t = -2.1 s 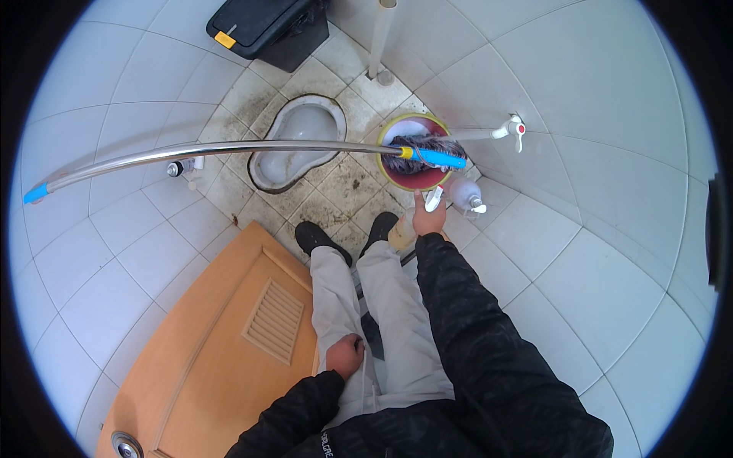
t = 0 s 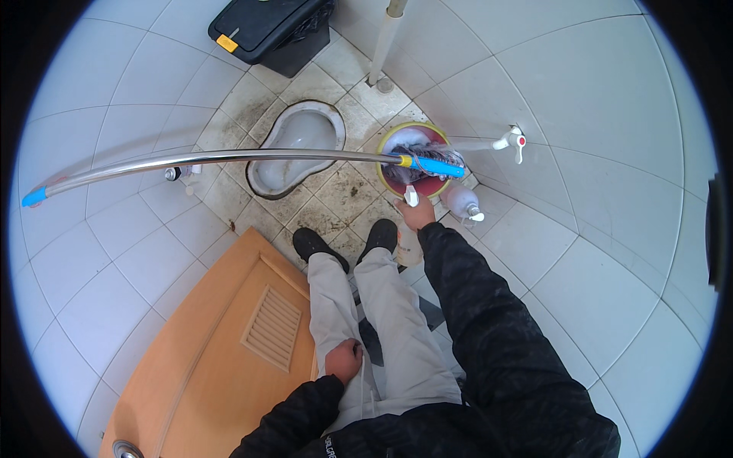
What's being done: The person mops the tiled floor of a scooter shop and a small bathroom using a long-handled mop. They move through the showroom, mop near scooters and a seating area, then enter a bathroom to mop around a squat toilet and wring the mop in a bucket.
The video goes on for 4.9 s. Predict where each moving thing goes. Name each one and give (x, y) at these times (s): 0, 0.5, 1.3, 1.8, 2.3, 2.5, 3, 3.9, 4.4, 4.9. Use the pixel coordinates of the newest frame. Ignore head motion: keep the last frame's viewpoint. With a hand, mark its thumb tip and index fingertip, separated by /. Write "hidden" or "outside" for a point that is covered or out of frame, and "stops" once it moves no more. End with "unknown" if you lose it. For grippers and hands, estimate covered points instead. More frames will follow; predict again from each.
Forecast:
long-handled mop with blue ends: (275, 153) (275, 153) (275, 153) (275, 153) (275, 153) (275, 153) (275, 153) (275, 153) (275, 153) (255, 155)
spray bottle with white trigger: (410, 218) (410, 226) (419, 232) (423, 232) (422, 234) (423, 231) (408, 235) (211, 204) (198, 204) (198, 204)
right hand: (396, 201)/(408, 200) (394, 208)/(407, 205) (401, 221)/(412, 215) (411, 214)/(423, 212) (416, 208)/(426, 210) (417, 209)/(430, 210) (391, 228)/(405, 219) (390, 230)/(397, 216) (376, 249)/(384, 238) (431, 310)/(440, 287)

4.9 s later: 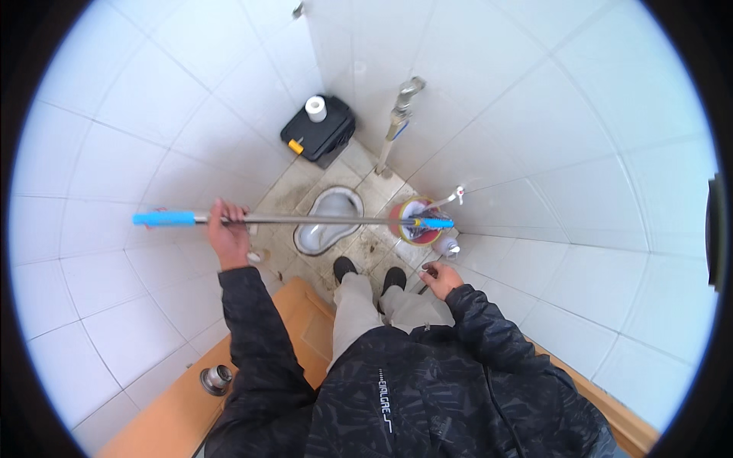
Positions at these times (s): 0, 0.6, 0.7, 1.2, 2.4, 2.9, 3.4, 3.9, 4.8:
long-handled mop with blue ends: (309, 220) (311, 198) (313, 207) (332, 253) (433, 288) (436, 276) (439, 284) (429, 283) (431, 294)
left hand: (214, 201)/(221, 218) (146, 177)/(156, 182) (166, 192)/(160, 207) (263, 359)/(245, 361) (448, 428)/(443, 425) (445, 416)/(440, 416) (449, 431)/(444, 431) (442, 426)/(436, 425) (432, 450)/(427, 450)
right hand: (421, 275)/(425, 269) (442, 288)/(447, 283) (449, 288)/(453, 286) (458, 326)/(458, 314) (428, 341)/(430, 345) (429, 344)/(431, 352) (434, 368)/(439, 368) (425, 338)/(424, 342) (423, 380)/(427, 387)

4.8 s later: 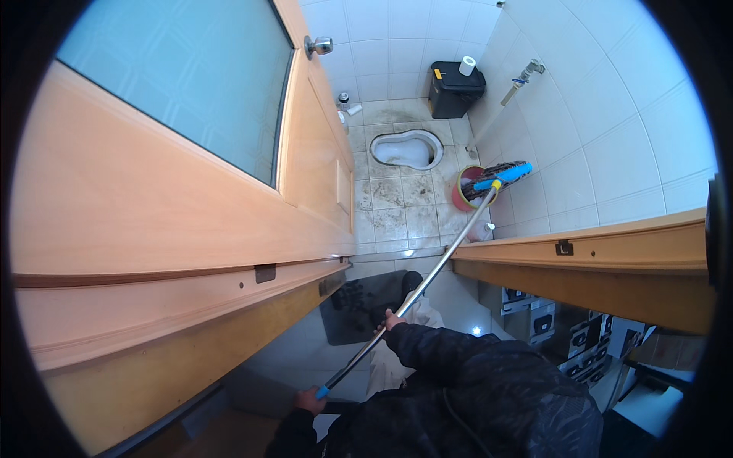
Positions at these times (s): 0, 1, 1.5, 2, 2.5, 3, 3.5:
long-handled mop with blue ends: (433, 275) (433, 265) (430, 262) (443, 250) (433, 277) (431, 271) (442, 253)
left hand: (325, 396)/(319, 393) (323, 401)/(314, 398) (307, 396)/(296, 391) (371, 362)/(362, 360) (315, 418)/(306, 416) (309, 411)/(300, 405) (368, 364)/(363, 362)
right hand: (387, 307)/(384, 317) (392, 290)/(388, 297) (391, 287)/(388, 292) (425, 255)/(420, 262) (388, 312)/(385, 315) (386, 301)/(386, 309) (422, 263)/(417, 269)

